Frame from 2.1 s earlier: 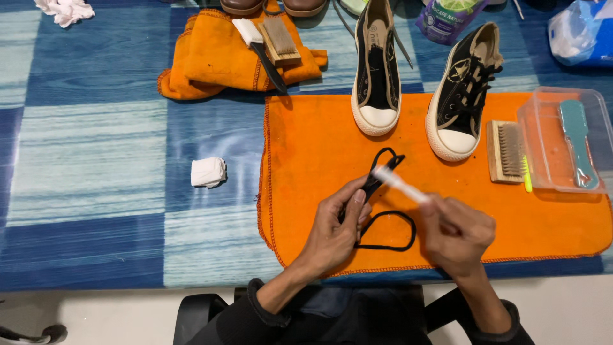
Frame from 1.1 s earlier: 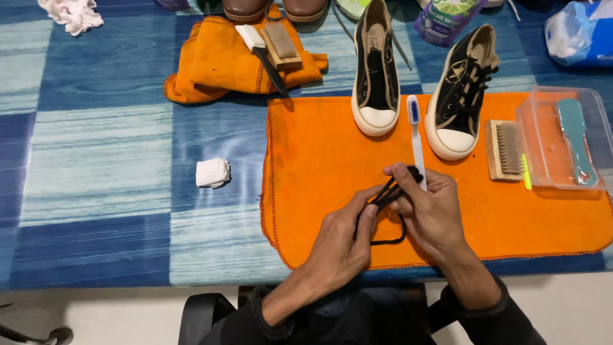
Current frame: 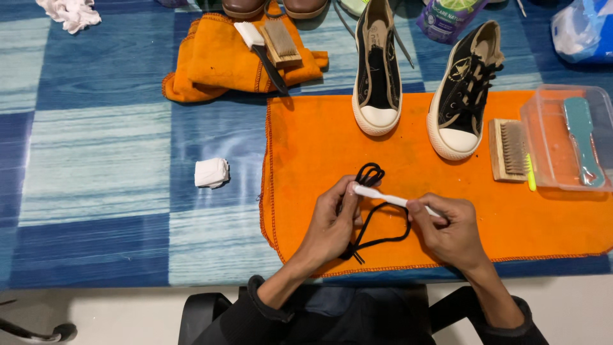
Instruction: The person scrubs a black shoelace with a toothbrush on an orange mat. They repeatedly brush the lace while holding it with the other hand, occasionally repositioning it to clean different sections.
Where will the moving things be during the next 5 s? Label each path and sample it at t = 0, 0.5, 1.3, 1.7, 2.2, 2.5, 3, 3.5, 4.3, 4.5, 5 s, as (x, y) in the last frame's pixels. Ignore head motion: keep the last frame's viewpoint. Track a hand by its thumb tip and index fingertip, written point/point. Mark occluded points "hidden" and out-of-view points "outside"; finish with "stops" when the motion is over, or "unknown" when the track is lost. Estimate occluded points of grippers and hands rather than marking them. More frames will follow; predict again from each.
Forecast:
black shoelace: (362, 203) (362, 197) (364, 193) (362, 199) (362, 201) (364, 201) (363, 201) (366, 195) (387, 193) (374, 188) (367, 185)
white toothbrush: (397, 201) (409, 191) (408, 189) (400, 195) (396, 199) (396, 196) (395, 198) (425, 151) (473, 132) (442, 128) (404, 200)
left hand: (354, 186)/(377, 186) (354, 186)/(376, 179) (354, 189)/(375, 176) (352, 187)/(372, 178) (353, 187)/(373, 176) (357, 189)/(375, 179) (353, 190)/(370, 174) (359, 187)/(379, 178) (377, 199)/(394, 211) (366, 192)/(385, 196) (360, 194)/(380, 188)
right hand: (409, 202)/(406, 220) (424, 196)/(418, 210) (424, 194)/(415, 208) (410, 201)/(405, 210) (410, 200)/(409, 215) (410, 200)/(405, 213) (407, 199)/(406, 220) (418, 176)/(412, 180) (424, 142)/(408, 148) (426, 146)/(416, 132) (415, 205)/(407, 213)

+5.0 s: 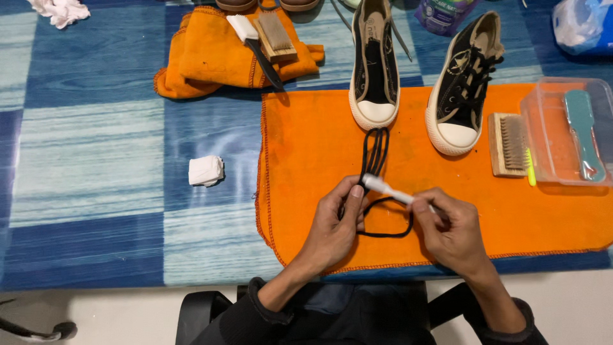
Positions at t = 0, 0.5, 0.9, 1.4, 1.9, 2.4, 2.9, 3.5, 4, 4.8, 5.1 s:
black shoelace: (365, 182) (368, 178) (369, 184) (368, 182) (369, 187) (383, 193) (388, 195) (367, 185) (367, 188) (368, 188) (366, 195)
white toothbrush: (402, 196) (400, 193) (413, 178) (405, 178) (397, 188) (426, 180) (443, 158) (403, 204) (401, 193) (390, 204) (394, 197)
left hand: (358, 191)/(378, 184) (358, 190)/(379, 183) (359, 191)/(379, 179) (358, 191)/(377, 176) (357, 192)/(373, 172) (372, 198)/(393, 184) (379, 211)/(398, 211) (359, 198)/(380, 189) (356, 198)/(375, 179) (359, 200)/(375, 175) (358, 198)/(374, 174)
right hand: (414, 202)/(406, 210) (409, 196)/(409, 209) (425, 181)/(416, 197) (417, 181)/(410, 200) (401, 192)/(403, 207) (388, 180)/(379, 183) (403, 165)/(386, 175) (409, 204)/(405, 212) (408, 197)/(404, 202) (398, 200)/(394, 215) (400, 195)/(402, 210)

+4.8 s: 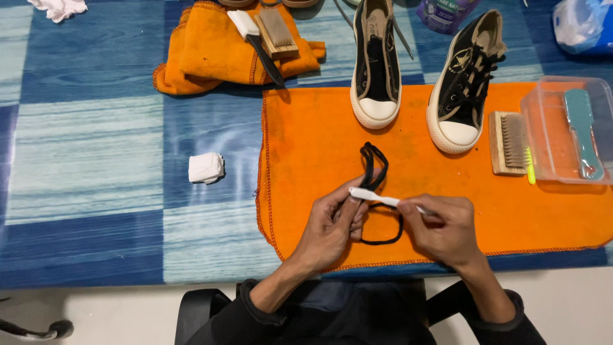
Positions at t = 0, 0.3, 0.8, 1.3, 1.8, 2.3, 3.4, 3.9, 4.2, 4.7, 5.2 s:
black shoelace: (369, 185) (367, 192) (385, 203) (389, 201) (371, 187) (369, 185) (369, 185) (367, 186) (385, 192) (400, 187) (399, 192)
white toothbrush: (391, 201) (395, 194) (421, 184) (435, 176) (413, 162) (410, 186) (404, 184) (431, 174) (428, 161) (460, 147) (479, 138)
left hand: (359, 197)/(376, 172) (359, 194)/(375, 171) (376, 210)/(396, 189) (386, 213)/(389, 222) (364, 194)/(383, 196) (360, 192)/(381, 184) (358, 193)/(375, 176) (357, 191)/(374, 173) (378, 213)/(390, 190) (372, 223)/(380, 191) (376, 219)/(393, 222)
right hand: (399, 197)/(395, 212) (401, 192)/(402, 207) (385, 189)/(402, 225) (393, 186)/(379, 198) (405, 167)/(397, 163) (421, 192)/(414, 208) (412, 191)/(407, 209) (444, 181)/(434, 214) (396, 191)/(416, 191) (410, 173)/(439, 172) (418, 162)/(455, 167)

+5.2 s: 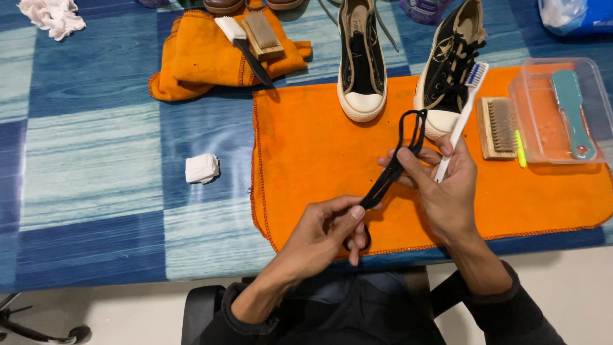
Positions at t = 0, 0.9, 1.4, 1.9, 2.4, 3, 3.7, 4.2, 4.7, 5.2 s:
black shoelace: (385, 182) (364, 184) (363, 175) (363, 179) (363, 176) (354, 177) (371, 174) (370, 171) (366, 179) (362, 181)
white toothbrush: (459, 125) (384, 209) (389, 194) (391, 189) (388, 189) (396, 186) (389, 161) (402, 160) (413, 176) (383, 176)
left hand: (363, 210)/(380, 212) (347, 202)/(361, 193) (345, 200)/(359, 184) (345, 199)/(358, 181) (345, 200)/(358, 183) (341, 197)/(353, 183) (356, 190)/(369, 189) (358, 181)/(369, 178) (344, 171)/(358, 165) (349, 180)/(355, 165)
right hand: (402, 152)/(438, 154) (391, 209)/(391, 223) (394, 197)/(396, 215) (399, 193)/(397, 206) (396, 196)/(392, 205) (403, 192)/(400, 205) (376, 171)/(374, 164) (374, 174)/(371, 171) (437, 179)/(390, 194) (389, 180)/(383, 186)

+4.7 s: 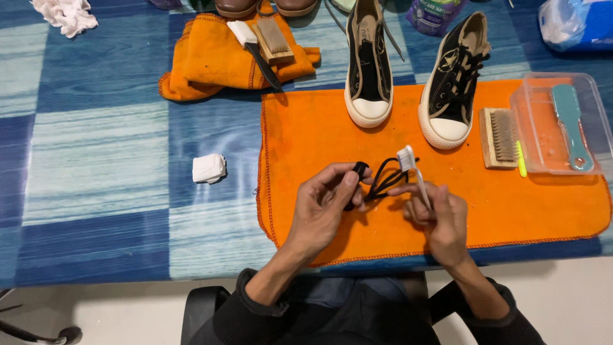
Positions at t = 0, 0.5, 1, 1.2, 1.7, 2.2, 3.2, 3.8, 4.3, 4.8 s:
black shoelace: (375, 182) (369, 184) (368, 184) (365, 183) (377, 179) (381, 182) (358, 175) (365, 179) (364, 182) (378, 177)
white toothbrush: (420, 181) (390, 181) (389, 190) (400, 188) (404, 186) (408, 178) (400, 154) (392, 219) (407, 200) (399, 209)
left hand: (354, 174)/(367, 169) (357, 183)/(363, 169) (353, 184)/(362, 170) (349, 185)/(360, 171) (367, 194)/(381, 179) (365, 194)/(382, 186) (325, 204)/(334, 193) (348, 222)/(348, 210) (349, 221)/(347, 217) (351, 225)/(351, 218)
right hand: (444, 185)/(396, 199) (396, 184)/(390, 191) (395, 191)/(391, 201) (409, 190)/(400, 202) (375, 210)/(383, 188) (382, 199)/(384, 194) (386, 177)/(393, 155) (396, 235)/(392, 210) (415, 210)/(408, 194) (408, 217)/(399, 204)

